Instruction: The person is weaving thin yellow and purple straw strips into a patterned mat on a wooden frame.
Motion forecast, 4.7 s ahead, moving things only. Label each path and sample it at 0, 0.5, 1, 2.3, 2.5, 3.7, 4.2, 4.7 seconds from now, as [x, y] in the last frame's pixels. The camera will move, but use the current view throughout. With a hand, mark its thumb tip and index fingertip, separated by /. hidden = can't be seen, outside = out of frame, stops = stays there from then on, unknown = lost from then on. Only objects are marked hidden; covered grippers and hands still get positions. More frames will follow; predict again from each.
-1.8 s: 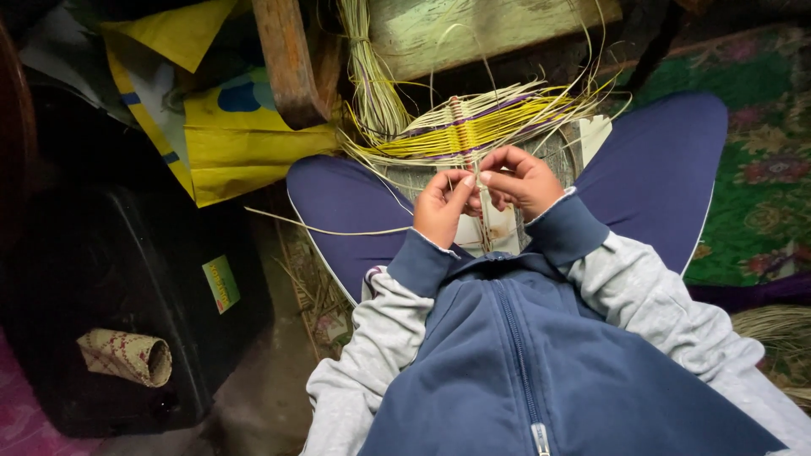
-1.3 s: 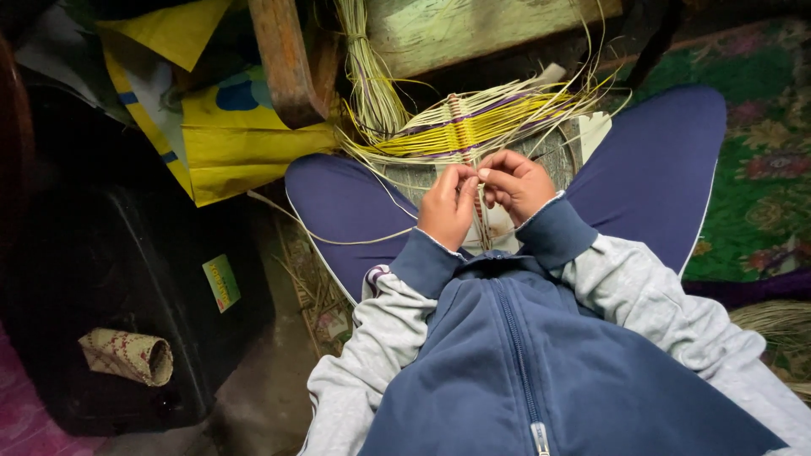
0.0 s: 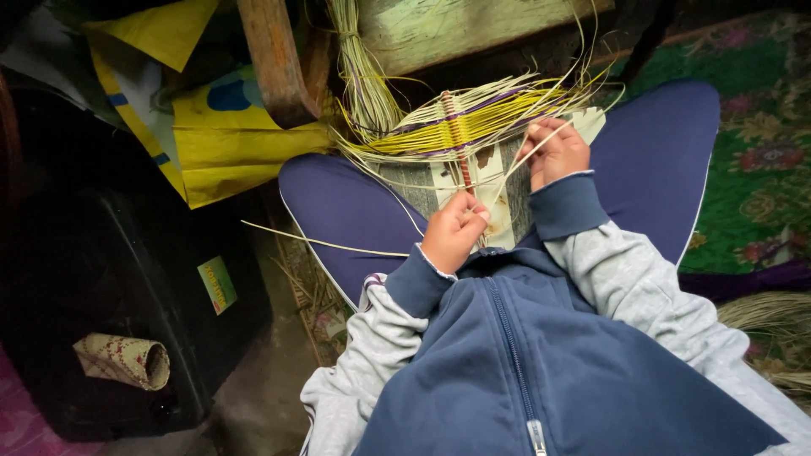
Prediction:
long cream straw strip: [487, 208] [475, 206] [458, 197] [477, 182] [484, 186] [406, 176] [389, 170] [440, 188]
left hand: [483, 218]/[481, 216] [477, 216]/[474, 212] [478, 201]/[477, 192] [478, 183]/[484, 185] [485, 189]/[491, 193] [351, 162]/[352, 162] [357, 149]/[356, 155] [456, 186]/[462, 187]
right hand: [532, 126]/[542, 123] [552, 113]/[557, 108] [453, 194]/[450, 178] [487, 155]/[490, 151] [500, 144]/[505, 139] [506, 150]/[509, 138] [502, 146]/[497, 125] [483, 147]/[487, 150]

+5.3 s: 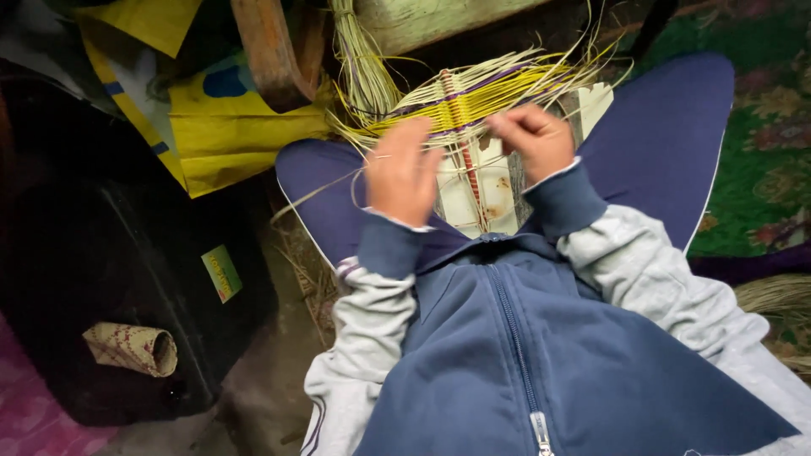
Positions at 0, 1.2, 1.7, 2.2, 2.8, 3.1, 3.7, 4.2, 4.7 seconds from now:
long cream straw strip: [412, 149] [446, 157] [446, 160] [452, 158] [463, 151] [466, 149] [468, 148] [519, 121] [511, 141]
left hand: [439, 148]/[430, 117] [463, 150]/[461, 145] [463, 151]/[461, 146] [467, 157]/[464, 153] [476, 156]/[470, 141] [476, 156]/[472, 152] [477, 159]/[479, 156] [462, 160]/[460, 157] [469, 162]/[470, 154]
right hand: [491, 119]/[496, 122] [483, 148]/[482, 139] [476, 152]/[478, 149] [479, 141]/[477, 133] [474, 148]/[471, 141] [473, 152]/[475, 137] [476, 148]/[480, 140] [632, 57]/[638, 62] [581, 112]/[578, 104]

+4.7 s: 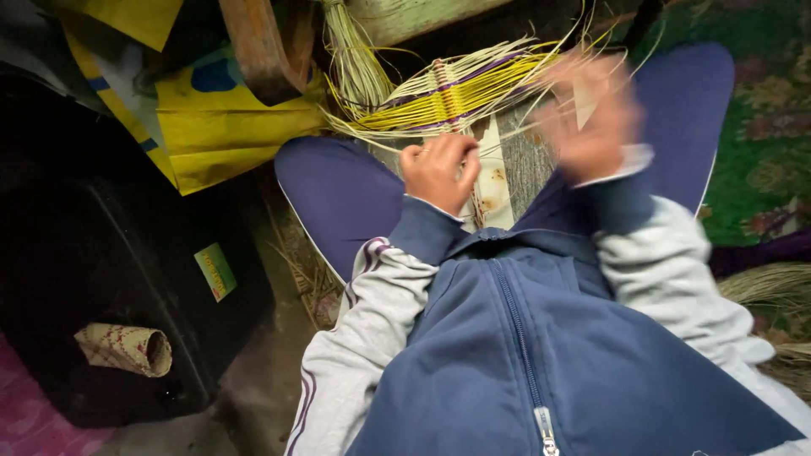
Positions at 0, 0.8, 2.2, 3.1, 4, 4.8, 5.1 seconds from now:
long cream straw strip: [513, 129] [566, 106] [482, 151] [480, 145] [485, 153] [480, 146] [479, 145]
left hand: [469, 150]/[471, 142] [422, 147]/[408, 123] [465, 162]/[467, 158] [456, 151]/[467, 154] [464, 160]/[473, 162] [460, 161]/[465, 152] [460, 160]/[465, 154]
right hand: [586, 99]/[583, 90] [612, 80]/[616, 82] [469, 158]/[475, 154] [497, 137]/[493, 130] [500, 143]/[508, 144] [492, 140]/[495, 139] [486, 143]/[490, 141]

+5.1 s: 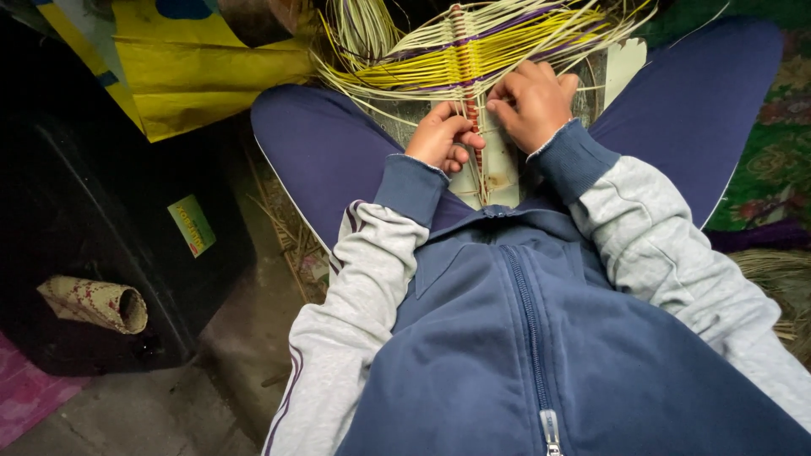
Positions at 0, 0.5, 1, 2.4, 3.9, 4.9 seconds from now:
long cream straw strip: [484, 108] [486, 103] [484, 105] [479, 114] [468, 108] [463, 112]
right hand: [493, 106]/[498, 104] [507, 105]/[501, 94] [496, 108]/[498, 98] [492, 102]/[498, 104] [472, 108]/[499, 110] [475, 107]/[495, 107]

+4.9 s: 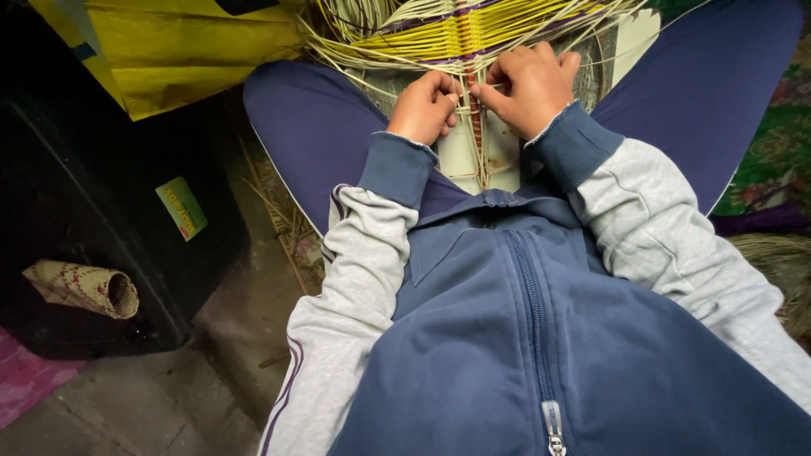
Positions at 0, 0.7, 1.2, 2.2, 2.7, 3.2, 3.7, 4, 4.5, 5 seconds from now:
long cream straw strip: [466, 92] [466, 94] [462, 97] [442, 106] [375, 108] [436, 99] [436, 99] [415, 101] [388, 125] [389, 119]
left hand: [452, 100]/[459, 95] [458, 96]/[457, 100] [449, 97]/[453, 86] [430, 115]/[422, 113] [300, 128]/[292, 88] [501, 188]/[486, 184] [482, 286]/[475, 308] [457, 94]/[447, 95] [385, 121]/[382, 122] [444, 101]/[437, 96]
right hand: [478, 88]/[499, 88] [476, 86]/[499, 90] [481, 88]/[499, 91] [492, 86]/[500, 85] [499, 83]/[505, 83] stops

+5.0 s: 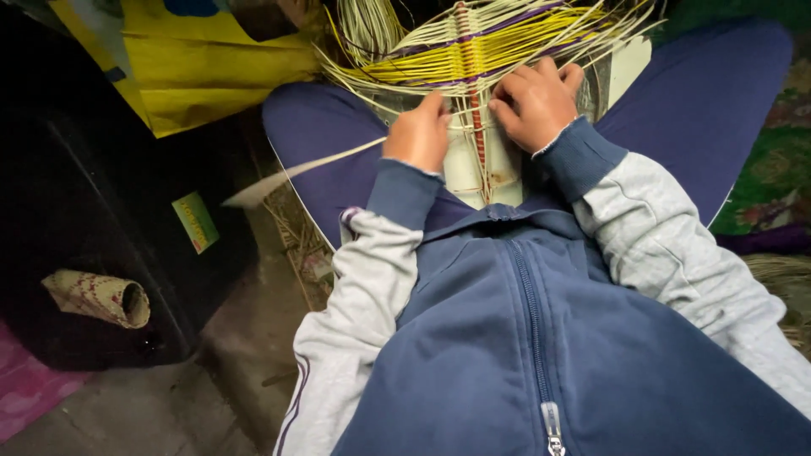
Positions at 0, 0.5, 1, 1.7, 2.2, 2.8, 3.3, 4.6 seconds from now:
long cream straw strip: [393, 136] [404, 122] [403, 122] [405, 125] [403, 128] [404, 130] [399, 127] [393, 124]
left hand: [445, 118]/[438, 115] [457, 115]/[445, 110] [443, 118]/[434, 109] [439, 116]/[431, 116] [430, 117]/[425, 116] [445, 115]/[442, 111] [440, 113]/[430, 115] [424, 115]/[421, 115]

